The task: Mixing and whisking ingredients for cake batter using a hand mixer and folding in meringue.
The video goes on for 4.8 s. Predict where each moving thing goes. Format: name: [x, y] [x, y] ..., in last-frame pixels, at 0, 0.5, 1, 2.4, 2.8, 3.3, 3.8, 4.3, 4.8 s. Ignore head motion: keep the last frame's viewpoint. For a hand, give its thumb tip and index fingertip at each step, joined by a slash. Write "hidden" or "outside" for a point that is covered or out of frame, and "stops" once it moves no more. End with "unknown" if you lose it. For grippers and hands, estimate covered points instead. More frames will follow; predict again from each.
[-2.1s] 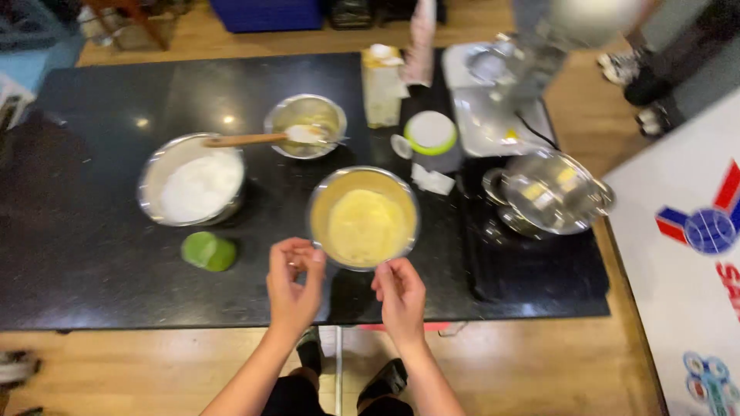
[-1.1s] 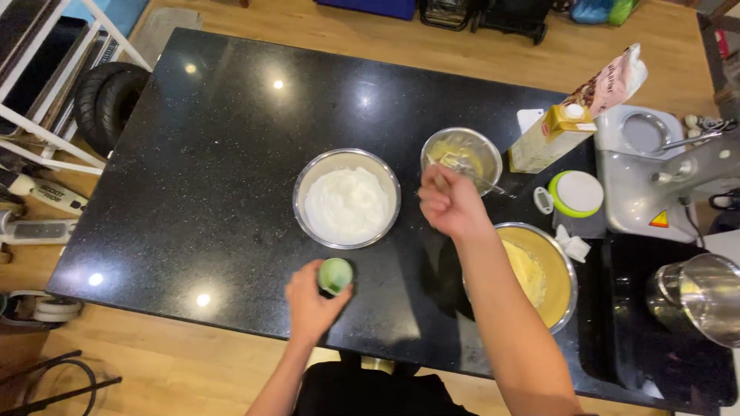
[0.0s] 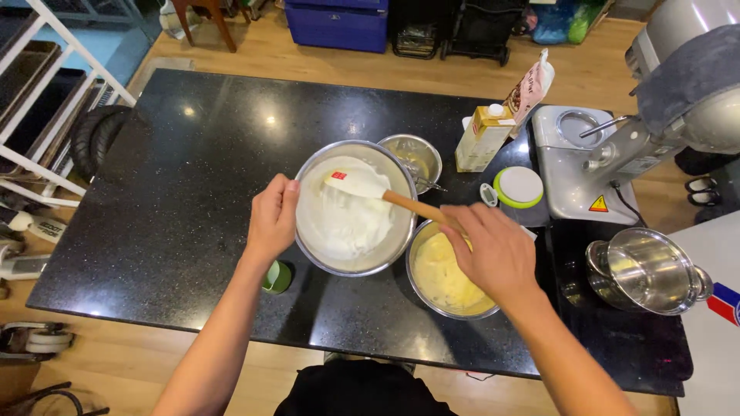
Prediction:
wooden-handled white spatula: [399, 200] [426, 190] [402, 221] [509, 252] [479, 213] [430, 256] [507, 259] [501, 290] [502, 281]
large steel meringue bowl: [354, 208] [366, 210] [390, 204] [406, 209] [411, 222] [412, 200] [352, 183] [305, 199] [308, 196]
left hand: [291, 184]/[293, 203] [308, 192]/[304, 214] [318, 204]/[320, 228] [347, 204]/[346, 222] [369, 216]/[356, 233] [340, 205]/[341, 225] [291, 192]/[298, 211] [264, 221]/[271, 228] [376, 258]/[388, 271]
right hand: [445, 227]/[444, 213] [454, 213]/[463, 216] [423, 246]/[419, 257] [531, 289]/[551, 294] [503, 230]/[524, 241] [445, 272]/[456, 288] [525, 292]/[527, 305] [518, 320]/[535, 332] [524, 296]/[524, 303]

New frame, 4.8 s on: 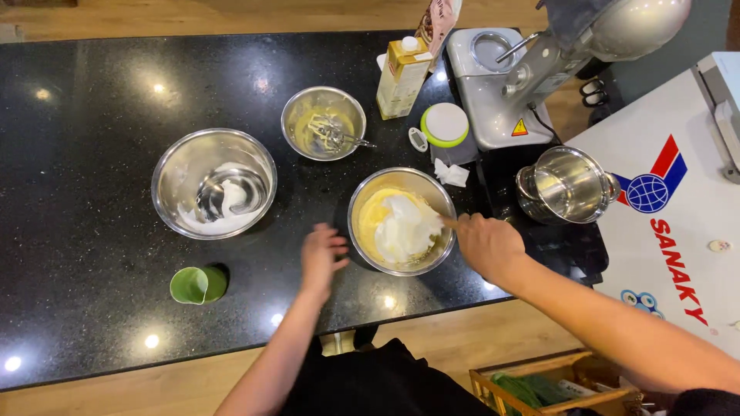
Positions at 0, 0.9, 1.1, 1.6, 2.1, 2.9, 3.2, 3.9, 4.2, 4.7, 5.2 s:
wooden-handled white spatula: [443, 222] [415, 258] [400, 237] [408, 265] [426, 260] [402, 257] [428, 242] [423, 251] [425, 225] [412, 228] [406, 232]
steel bowl of yellow batter: [401, 221] [402, 221] [395, 224] [409, 233] [406, 225] [405, 240] [398, 225] [409, 219] [406, 219] [404, 224] [402, 229]
left hand: [317, 226]/[333, 234] [339, 200]/[348, 220] [337, 239]/[367, 256] [345, 205]/[357, 230] [335, 203]/[346, 226] [340, 230]/[363, 248] [324, 216]/[343, 235] [341, 194]/[351, 215] [343, 244]/[372, 269] [342, 245]/[365, 271] [336, 241]/[361, 262]
right hand: [465, 228]/[466, 234] [426, 266]/[434, 264] [421, 241]/[431, 260] [428, 273]/[436, 280] [442, 269]/[453, 274] [414, 257]/[425, 278] [444, 252]/[446, 266] [434, 257]/[443, 263] [445, 233]/[452, 250] [433, 232]/[435, 249] [425, 238]/[433, 254]

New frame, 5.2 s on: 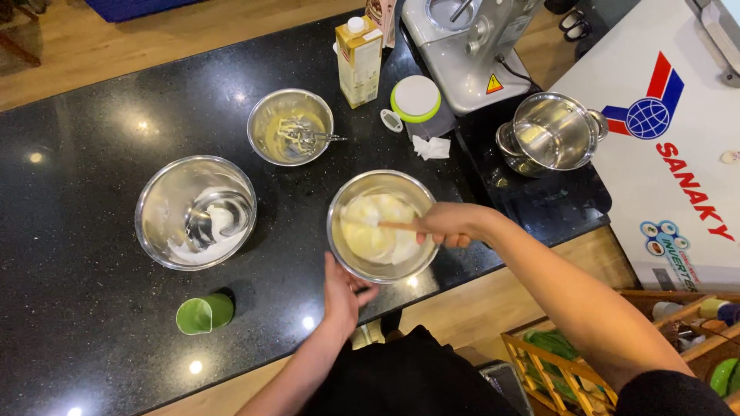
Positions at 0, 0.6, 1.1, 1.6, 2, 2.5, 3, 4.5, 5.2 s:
wooden-handled white spatula: [393, 225] [388, 222] [385, 222] [380, 232] [395, 241] [398, 243] [404, 223] [341, 249] [345, 236]
steel bowl of yellow batter: [384, 226] [368, 223] [370, 223] [370, 225] [369, 214] [374, 220] [371, 220] [334, 246] [333, 264]
left hand: [325, 249]/[355, 264] [321, 266]/[361, 278] [316, 254]/[348, 264] [300, 247]/[341, 250] [291, 209]/[318, 227] [290, 215]/[320, 228] [291, 234]/[324, 242] [298, 301]/[334, 290] [344, 332]/[375, 301]
right hand: [412, 228]/[425, 242] [409, 226]/[418, 240] [401, 226]/[412, 237] [396, 228]/[407, 240] [405, 240]/[413, 233] [404, 231]/[415, 234] [414, 223]/[420, 233] [356, 235]/[376, 245] [347, 236]/[369, 214]

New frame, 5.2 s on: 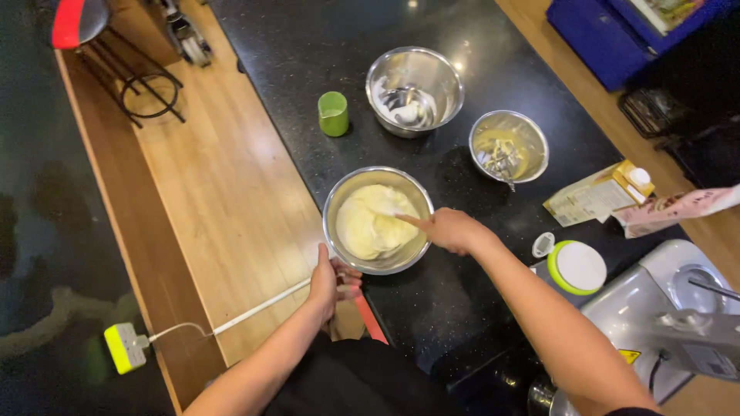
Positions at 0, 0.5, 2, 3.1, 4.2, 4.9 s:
wooden-handled white spatula: [407, 220] [396, 229] [390, 251] [387, 253] [388, 254] [394, 227]
left hand: [320, 243]/[352, 269] [331, 256]/[355, 276] [315, 204]/[341, 227] [313, 201]/[340, 230] [311, 199]/[335, 226] [323, 228]/[345, 240]
right hand: [408, 220]/[433, 241] [412, 231]/[422, 248] [406, 251]/[419, 262] [390, 258]/[408, 253] [402, 255]/[412, 252] [418, 229]/[421, 246]

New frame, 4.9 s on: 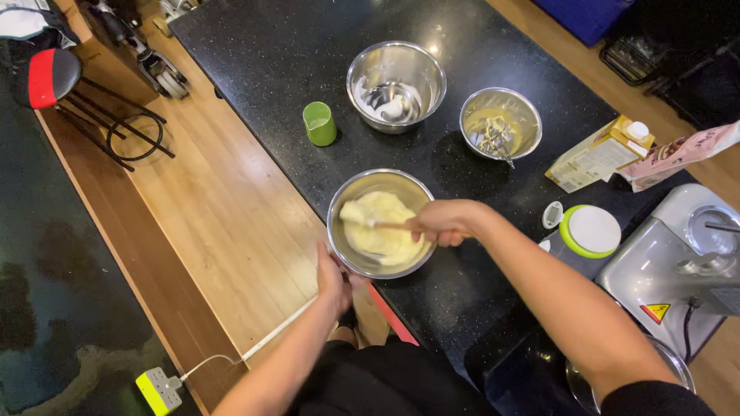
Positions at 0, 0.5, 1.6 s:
wooden-handled white spatula: [390, 225] [388, 246] [392, 244]
left hand: [319, 235]/[344, 244] [318, 223]/[339, 244] [319, 219]/[357, 231]
right hand: [414, 224]/[419, 240] [411, 250]/[419, 259] [412, 246]/[421, 260]

